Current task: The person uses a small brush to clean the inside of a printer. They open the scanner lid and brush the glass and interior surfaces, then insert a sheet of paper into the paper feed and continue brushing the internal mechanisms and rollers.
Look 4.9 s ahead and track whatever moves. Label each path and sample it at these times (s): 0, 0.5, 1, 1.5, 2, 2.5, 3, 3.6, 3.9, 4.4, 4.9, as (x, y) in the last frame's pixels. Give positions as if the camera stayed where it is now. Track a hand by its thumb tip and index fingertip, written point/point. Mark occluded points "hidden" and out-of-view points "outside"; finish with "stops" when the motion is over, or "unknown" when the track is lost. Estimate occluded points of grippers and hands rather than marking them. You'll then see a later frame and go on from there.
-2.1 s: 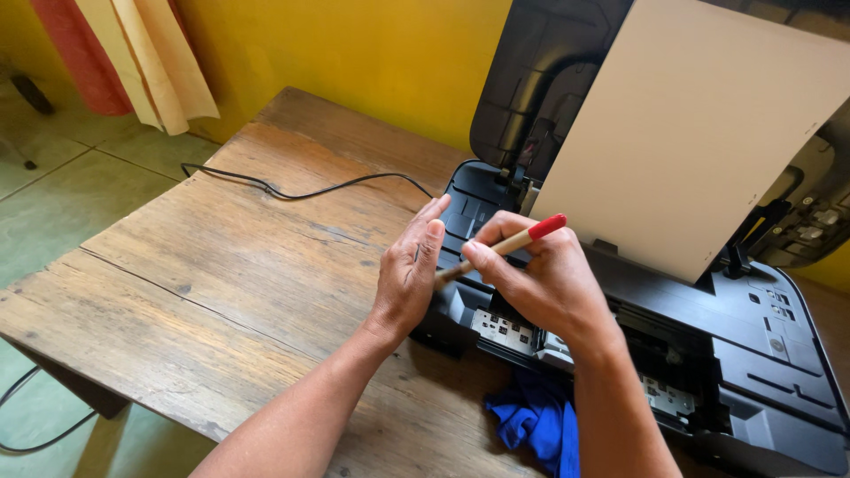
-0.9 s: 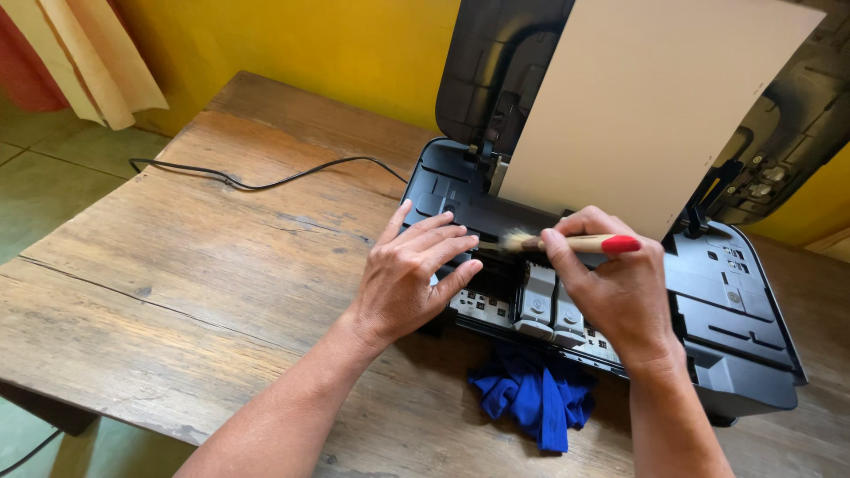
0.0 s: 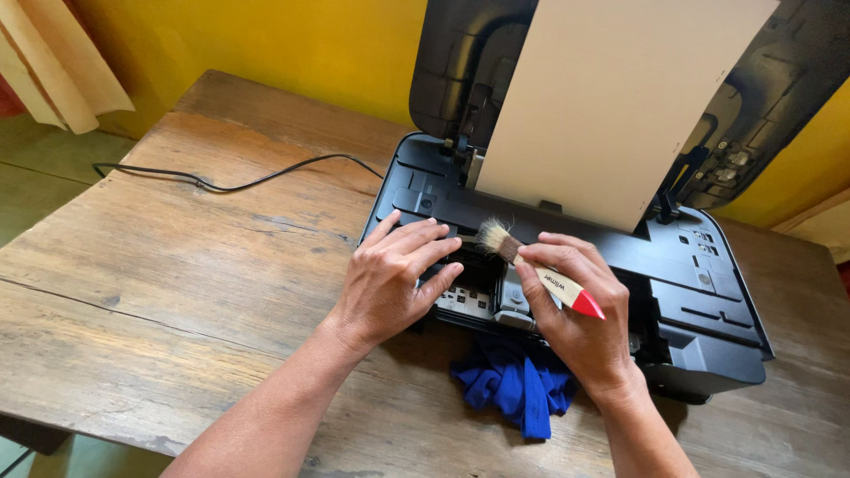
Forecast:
small wooden paintbrush with red tip: (542, 272) (633, 297) (641, 307) (662, 312) (648, 319) (667, 335) (673, 333) (622, 326) (612, 327) (639, 332) (616, 337)
left hand: (457, 268)/(453, 243) (487, 309)/(489, 277) (484, 307)/(487, 277) (485, 307)/(487, 278) (508, 341)/(519, 316) (515, 368)/(537, 331) (514, 369)/(535, 334) (514, 369)/(535, 337) stops
right hand: (528, 264)/(532, 250) (615, 281)/(619, 273) (630, 291)/(635, 281) (642, 292)/(643, 286) (637, 303)/(644, 293) (644, 318)/(660, 312) (644, 314)/(657, 303) (599, 316)/(612, 299) (594, 322)/(608, 303) (610, 320)/(620, 307) (604, 326)/(601, 307)

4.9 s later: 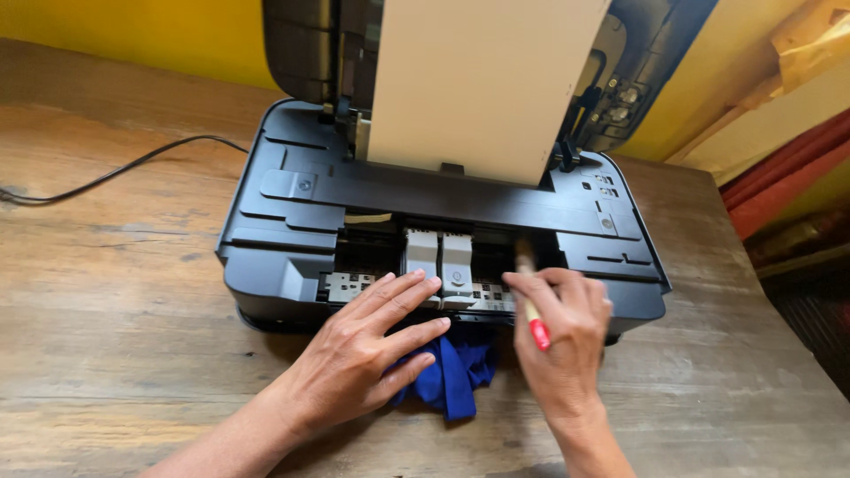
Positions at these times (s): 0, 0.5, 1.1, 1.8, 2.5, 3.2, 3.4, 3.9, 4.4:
small wooden paintbrush with red tip: (530, 299) (553, 293) (561, 290) (565, 281) (572, 304) (560, 311) (570, 305) (554, 284) (529, 299)
left hand: (429, 358)/(443, 322) (430, 359)/(443, 324) (433, 365)/(446, 334) (445, 384)/(459, 349) (443, 388)/(458, 352) (441, 389)/(456, 353) (443, 390)/(457, 355) (438, 394)/(453, 361) (438, 394)/(454, 363)
right hand: (517, 289)/(512, 271) (529, 283)/(528, 265) (536, 281)/(541, 263) (546, 275)/(545, 282) (545, 287)/(548, 302) (540, 289)/(537, 301) (540, 290)/(537, 302) (526, 271)/(529, 265) (510, 287)/(510, 275)

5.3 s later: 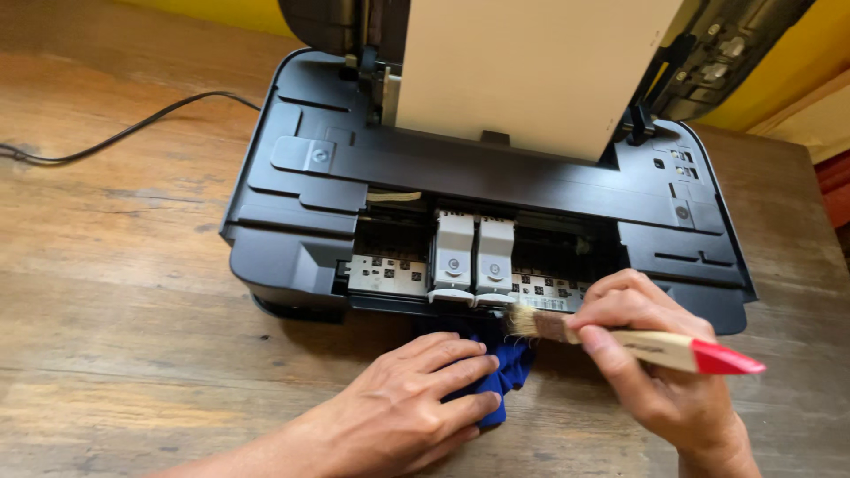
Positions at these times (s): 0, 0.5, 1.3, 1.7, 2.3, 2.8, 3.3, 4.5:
small wooden paintbrush with red tip: (634, 344) (545, 371) (431, 272) (423, 251) (429, 267) (503, 234) (452, 255) (606, 267)
left hand: (475, 432)/(494, 398) (467, 435)/(488, 402) (462, 414)/(473, 383) (462, 410)/(463, 390) (464, 404)/(472, 376) (459, 396)/(465, 370) (456, 398)/(462, 372) (445, 377)/(474, 334)
right hand: (582, 329)/(576, 324) (500, 365)/(497, 335) (395, 269)/(398, 258) (392, 258)/(387, 241) (408, 276)/(404, 264) (470, 232)/(477, 224) (423, 255)/(431, 244) (577, 253)/(582, 252)

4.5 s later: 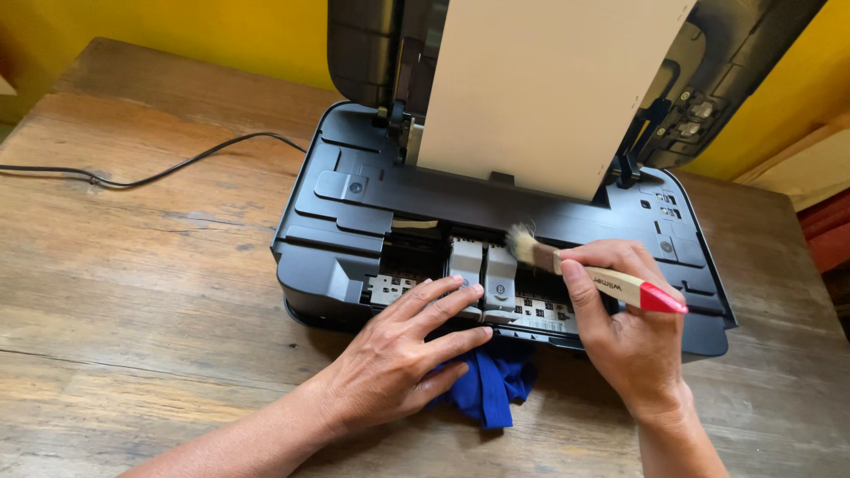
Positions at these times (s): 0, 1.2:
small wooden paintbrush with red tip: (596, 275) (607, 295)
right hand: (572, 264)/(577, 263) (583, 283)/(575, 291)

